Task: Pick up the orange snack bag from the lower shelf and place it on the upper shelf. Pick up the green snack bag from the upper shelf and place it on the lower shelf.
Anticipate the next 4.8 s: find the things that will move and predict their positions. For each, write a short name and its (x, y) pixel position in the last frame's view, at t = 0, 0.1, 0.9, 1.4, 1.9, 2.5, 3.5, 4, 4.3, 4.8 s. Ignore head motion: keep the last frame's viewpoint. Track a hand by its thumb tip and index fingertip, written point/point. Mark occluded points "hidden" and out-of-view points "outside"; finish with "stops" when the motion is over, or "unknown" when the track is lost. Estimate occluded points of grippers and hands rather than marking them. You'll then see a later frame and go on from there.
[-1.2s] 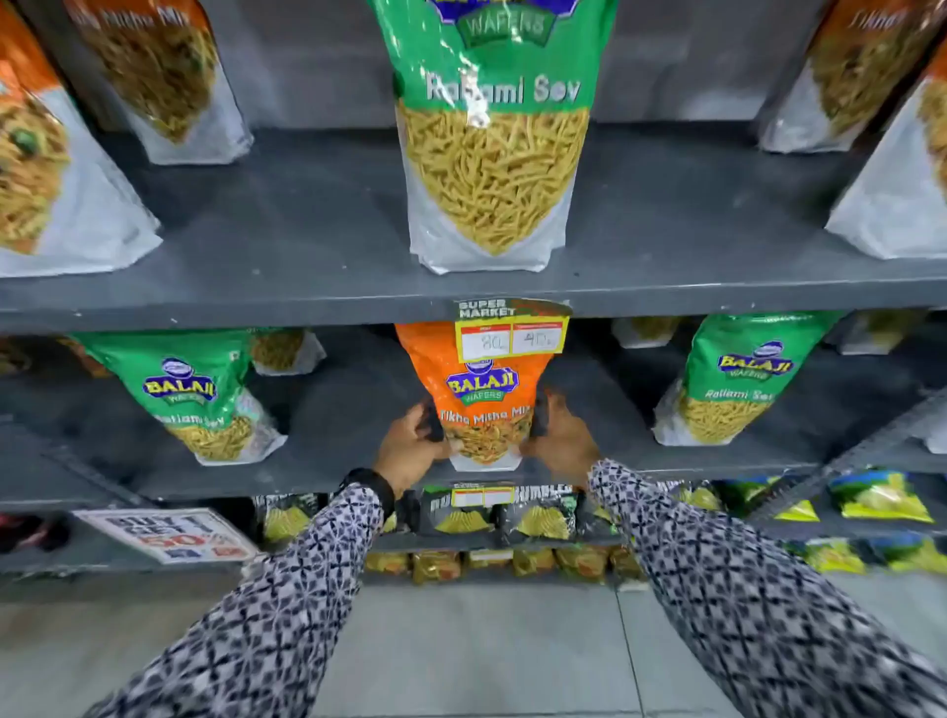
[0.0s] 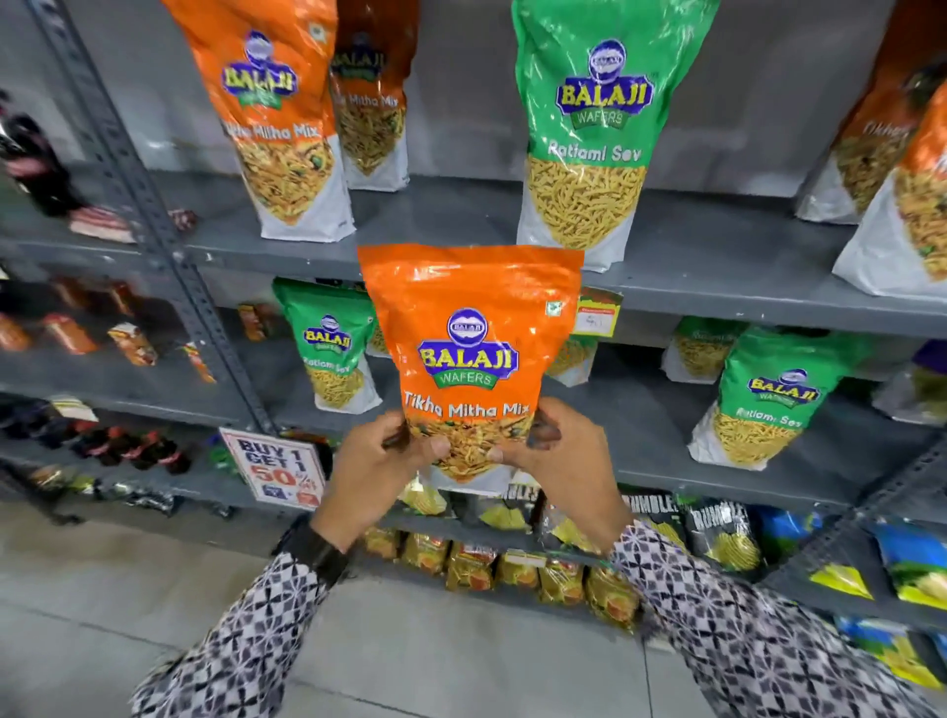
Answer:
orange Balaji Tikha Mitha Mix bag: (469, 370) (461, 321) (428, 142) (419, 151) stops
green Balaji Ratlami Sev bag: (596, 126) (596, 126) (596, 126) (596, 126) (594, 132) (633, 142) (544, 379) (551, 374) (550, 374) (540, 348)
left hand: (445, 441)/(444, 424) (431, 403)/(432, 386) (420, 189)/(412, 167) (414, 179)/(411, 162) (565, 209)/(539, 163) (579, 257)/(557, 197) (520, 431)/(509, 395) (529, 416)/(515, 381) (528, 419)/(515, 384) (456, 313)/(450, 293)
right hand: (484, 451)/(506, 410) (479, 412)/(503, 364) (452, 191)/(461, 160) (521, 216)/(537, 158) (600, 222)/(630, 180) (631, 270)/(668, 214) (551, 437)/(572, 413) (560, 425)/(583, 402) (558, 426)/(583, 402) (523, 344)/(536, 314)

